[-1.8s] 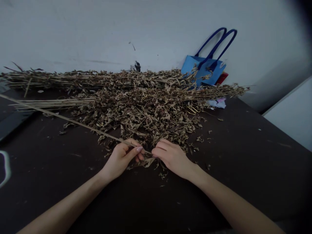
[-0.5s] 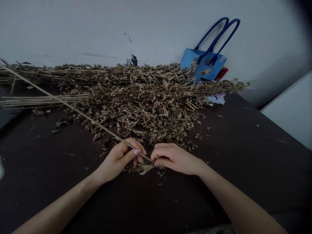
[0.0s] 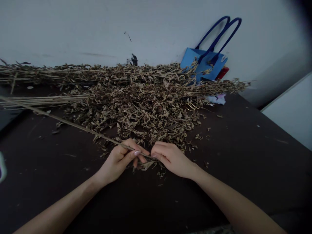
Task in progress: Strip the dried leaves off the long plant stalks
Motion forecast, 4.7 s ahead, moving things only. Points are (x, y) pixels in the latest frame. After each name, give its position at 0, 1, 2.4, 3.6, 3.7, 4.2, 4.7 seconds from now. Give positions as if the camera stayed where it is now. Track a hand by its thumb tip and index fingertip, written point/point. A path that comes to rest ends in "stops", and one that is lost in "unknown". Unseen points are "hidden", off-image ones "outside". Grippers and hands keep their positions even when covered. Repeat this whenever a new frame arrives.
long dried plant stalk: (78, 127) (83, 122) (76, 117) (76, 125) (77, 125) (79, 129) (79, 129)
left hand: (140, 150)/(142, 153) (141, 150)/(145, 155) (136, 145)/(137, 151) (130, 141)/(131, 146) (131, 142)/(134, 147) (134, 145)/(138, 149) (133, 144)/(136, 147)
right hand: (154, 153)/(155, 160) (164, 138)/(157, 139) (159, 156)/(150, 161) (151, 165)/(149, 154) (151, 158)/(151, 156) (155, 154)/(152, 155) (153, 155)/(148, 155)

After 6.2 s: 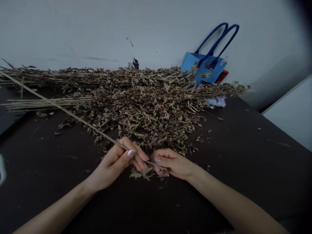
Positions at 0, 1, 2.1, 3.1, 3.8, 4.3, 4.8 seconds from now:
long dried plant stalk: (80, 120) (76, 119) (59, 98) (47, 95) (238, 45) outside hidden
left hand: (134, 151)/(137, 156) (134, 150)/(137, 155) (141, 152)/(139, 158) (137, 149)/(141, 155) (144, 164)/(149, 163) stops
right hand: (154, 159)/(159, 168) (159, 162)/(163, 167) (152, 168)/(154, 171) (150, 172)/(151, 171) (184, 132)/(181, 134) outside unknown

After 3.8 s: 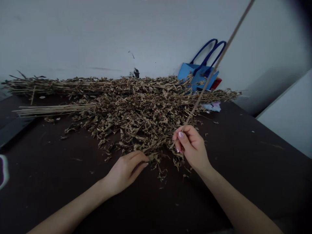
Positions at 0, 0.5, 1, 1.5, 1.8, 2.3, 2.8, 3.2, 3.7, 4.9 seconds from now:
long dried plant stalk: (217, 65) outside hidden hidden hidden hidden hidden hidden hidden hidden
left hand: (145, 164)/(150, 163) (146, 165)/(151, 163) (146, 165)/(151, 163) (144, 164)/(150, 160) (144, 163)/(148, 161) (143, 162)/(147, 163) (138, 154)/(143, 150) (119, 114)/(122, 115) (117, 105)/(119, 105) (97, 98)/(94, 99)
right hand: (180, 133)/(178, 136) (305, 136)/(307, 133) unknown

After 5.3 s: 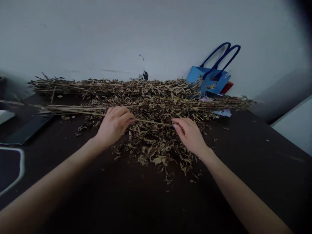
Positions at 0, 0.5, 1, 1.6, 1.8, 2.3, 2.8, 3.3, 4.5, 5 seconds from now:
long dried plant stalk: (117, 118) (129, 130) (140, 128) (163, 153) (152, 154) (179, 157) (166, 141) (171, 142) (173, 139) (164, 141)
left hand: (134, 120)/(133, 121) (145, 138)/(149, 132) (127, 129)/(128, 124) (148, 149)/(150, 148) (154, 156)/(155, 149) (162, 188)/(175, 174) (151, 155)/(154, 153) (131, 135)/(125, 130) (131, 134)/(133, 139) (135, 137)/(138, 134)
right hand: (175, 126)/(171, 122) (178, 140)/(174, 139) (193, 138)/(189, 138) (172, 159)/(164, 149) (173, 156)/(169, 156) (191, 160)/(193, 165) (187, 148)/(185, 152) (186, 148)/(184, 153) (184, 145)/(185, 151) (179, 147)/(176, 151)

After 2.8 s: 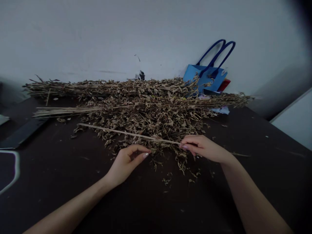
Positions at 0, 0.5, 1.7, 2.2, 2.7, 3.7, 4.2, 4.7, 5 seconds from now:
long dried plant stalk: (163, 140) (167, 141) (170, 138) (160, 140) (160, 146) (142, 152) (125, 154) (135, 149) (134, 148)
left hand: (147, 154)/(150, 152) (125, 134)/(119, 130) (126, 134)/(129, 139) (130, 137)/(134, 133) (132, 138)/(140, 139) (148, 155)/(149, 152) (145, 156)/(145, 162) (146, 156)/(145, 145) (143, 148)/(144, 150)
right hand: (184, 147)/(182, 151) (183, 146)/(182, 152) (181, 144)/(182, 150) (175, 146)/(174, 150) (172, 150)/(168, 150) (164, 157)/(162, 160) (164, 159)/(164, 166) (165, 157)/(162, 158) (170, 156)/(163, 147)

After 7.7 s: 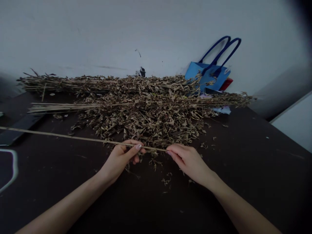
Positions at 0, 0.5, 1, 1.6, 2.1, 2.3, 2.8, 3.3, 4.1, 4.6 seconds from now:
long dried plant stalk: (102, 141) (101, 138) (94, 146) (93, 132) (93, 134) (94, 136) (96, 133) (123, 108) hidden hidden
left hand: (142, 146)/(143, 146) (142, 144)/(140, 153) (149, 154)/(153, 157) (148, 152)/(147, 145) (144, 149)/(141, 163) (145, 149)/(141, 164) (142, 147)/(143, 155) (143, 149)/(144, 149) (131, 148)/(129, 150) (132, 151)/(133, 151)
right hand: (170, 151)/(167, 155) (170, 151)/(166, 153) (163, 158)/(159, 159) (166, 154)/(162, 154) (164, 154)/(164, 159) (165, 151)/(166, 157) (178, 144)/(174, 147) (177, 148)/(175, 151) unknown

